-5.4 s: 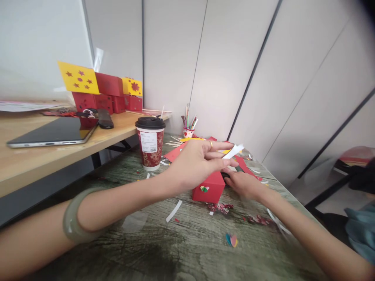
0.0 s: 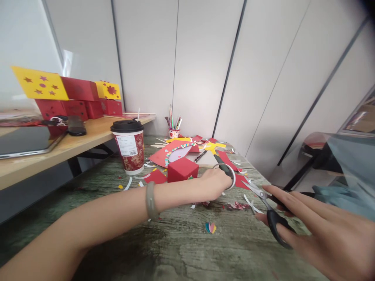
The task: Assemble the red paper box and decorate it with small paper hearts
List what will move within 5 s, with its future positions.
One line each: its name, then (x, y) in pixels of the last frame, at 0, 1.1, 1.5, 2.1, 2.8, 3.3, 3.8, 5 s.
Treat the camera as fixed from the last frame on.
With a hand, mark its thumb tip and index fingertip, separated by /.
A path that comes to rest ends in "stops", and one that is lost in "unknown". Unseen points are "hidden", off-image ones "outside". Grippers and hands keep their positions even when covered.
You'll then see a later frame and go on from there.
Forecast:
black-handled scissors: (271, 211) (253, 220) (250, 218) (239, 213) (234, 207) stops
left hand: (221, 183)/(223, 188) (221, 194)/(214, 198) (224, 196)/(222, 195) (215, 192)/(219, 199) (216, 209)/(220, 217) (215, 209)/(221, 217) (212, 215)/(215, 213) (212, 230)/(212, 218)
right hand: (277, 215)/(267, 190) (267, 221)/(249, 199) (261, 219)/(247, 198) (234, 202)/(232, 202) (227, 210)/(216, 210) (227, 209)/(219, 211) (222, 192)/(225, 199) (218, 228)/(205, 213)

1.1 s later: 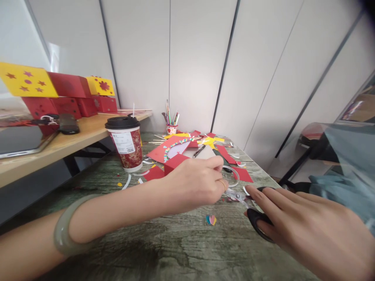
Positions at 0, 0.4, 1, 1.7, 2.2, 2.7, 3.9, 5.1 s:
black-handled scissors: (252, 211) (249, 209) (238, 205) (233, 199) (233, 199) (233, 199) (233, 199) hidden
blue, pink and yellow paper heart: (211, 220) (211, 220) (211, 220) (211, 220) (211, 220) (211, 220) (210, 219) (219, 213)
left hand: (220, 186)/(214, 191) (223, 189)/(221, 188) (215, 185)/(219, 192) (216, 202)/(220, 209) (215, 201)/(221, 210) (211, 208)/(214, 206) (212, 222)/(212, 210) (216, 216)/(219, 211)
right hand: (266, 211)/(249, 191) (260, 209)/(246, 190) (234, 194)/(231, 194) (227, 202)/(215, 203) (227, 201)/(218, 204) (221, 185)/(224, 191) (218, 219)/(205, 206) (215, 207)/(212, 190)

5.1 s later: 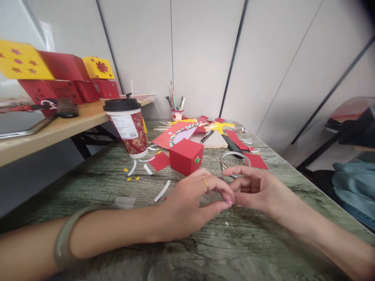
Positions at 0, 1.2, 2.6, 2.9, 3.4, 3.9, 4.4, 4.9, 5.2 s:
blue, pink and yellow paper heart: (232, 201) (229, 190) (224, 191) (223, 193) stops
left hand: (229, 205)/(232, 200) (223, 197)/(227, 178) (221, 235)/(228, 230) (208, 207)/(219, 200) (210, 198)/(222, 197) (215, 199)/(222, 198) (211, 203)/(222, 197) (209, 205)/(222, 198) (210, 206)/(222, 197)
right hand: (228, 195)/(223, 176) (229, 192)/(225, 166) (226, 189)/(228, 175) (224, 194)/(232, 183) (224, 199)/(237, 188) (227, 198)/(237, 190) stops

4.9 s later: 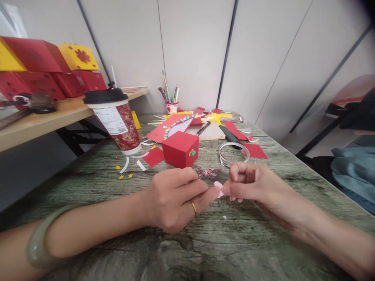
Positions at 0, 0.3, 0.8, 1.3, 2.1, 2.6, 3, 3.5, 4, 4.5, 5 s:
blue, pink and yellow paper heart: (219, 190) (219, 189) (220, 190) (223, 187) (217, 181) (217, 188) (215, 190) (222, 176) (218, 178) stops
left hand: (206, 199)/(219, 191) (205, 201)/(219, 191) (205, 207)/(219, 197) (214, 192)/(226, 183) (213, 186)/(215, 200) (214, 185)/(220, 200) (214, 186)/(216, 207) (218, 183)/(215, 175) (217, 184)/(222, 177) (217, 180)/(221, 174) (213, 167)/(222, 179)
right hand: (225, 191)/(238, 183) (223, 191)/(238, 183) (219, 193)/(229, 181) (221, 190)/(232, 176) (219, 180)/(218, 179) (219, 188)/(218, 192) (219, 192)/(218, 199) (224, 181)/(225, 181) (223, 185)/(222, 182) (221, 181)/(220, 184) (220, 175)/(221, 183)

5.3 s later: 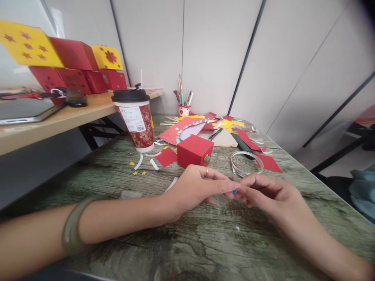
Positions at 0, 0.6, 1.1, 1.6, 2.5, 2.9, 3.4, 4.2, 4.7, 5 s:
blue, pink and yellow paper heart: (235, 190) (234, 189) (235, 189) (233, 189) (234, 183) (236, 183) (236, 185) (236, 188) (232, 187) (232, 187)
left hand: (239, 185)/(238, 189) (236, 185)/(238, 188) (235, 186)/(239, 192) (234, 185)/(238, 193) (233, 179)/(241, 188) (234, 180)/(241, 185) (233, 183)/(241, 188) (238, 185)/(237, 188) (231, 187)/(233, 188) (233, 187)/(233, 188)
right hand: (236, 189)/(235, 196) (236, 188)/(233, 197) (235, 195)/(233, 198) (234, 194)/(233, 199) (236, 188)/(233, 194) (239, 189)/(232, 192) (238, 191)/(233, 194) (236, 190)/(231, 193) (235, 191)/(227, 193) (234, 192)/(230, 195)

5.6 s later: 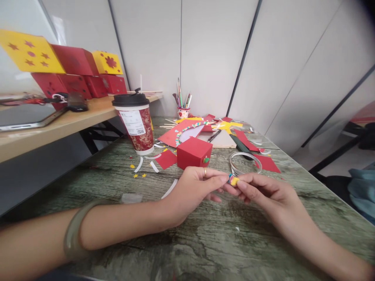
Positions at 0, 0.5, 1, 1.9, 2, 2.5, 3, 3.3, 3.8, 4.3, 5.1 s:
red paper box: (194, 154) (194, 154) (194, 154) (194, 154) (194, 154) (194, 154) (194, 154) (197, 154) (207, 162) (209, 164) (197, 158)
blue, pink and yellow paper heart: (233, 180) (235, 183) (234, 186) (221, 158) (222, 158) (223, 158) (225, 161) (223, 163) (220, 164) (220, 168) (220, 204)
left hand: (230, 177)/(239, 183) (235, 188)/(233, 182) (234, 188)/(234, 187) (218, 155)/(218, 167) (219, 156)/(218, 170) (218, 158)/(221, 177) (209, 158)/(213, 131) (201, 153)/(201, 139) (204, 147)/(210, 145) (206, 152)/(213, 146) (189, 141)/(197, 143)
right hand: (235, 185)/(232, 191) (237, 187)/(231, 189) (237, 188)/(235, 191) (224, 168)/(221, 164) (223, 168)/(220, 164) (225, 165)/(222, 166) (227, 165)/(227, 168) (226, 165)/(226, 170) (223, 166)/(224, 172) (223, 169)/(230, 177) (228, 201)/(229, 206)

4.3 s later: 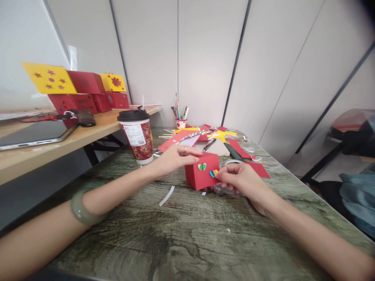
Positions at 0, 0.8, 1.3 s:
red paper box: (202, 170) (192, 165) (194, 168)
roll of double-sided tape: (235, 165) (235, 165) (234, 173)
blue, pink and yellow paper heart: (214, 174) (215, 210) (214, 210)
left hand: (199, 160)/(205, 155) (185, 150)/(192, 152) (187, 162)/(199, 157)
right hand: (215, 175)/(220, 182) (220, 204)/(222, 210) (232, 183)/(234, 182)

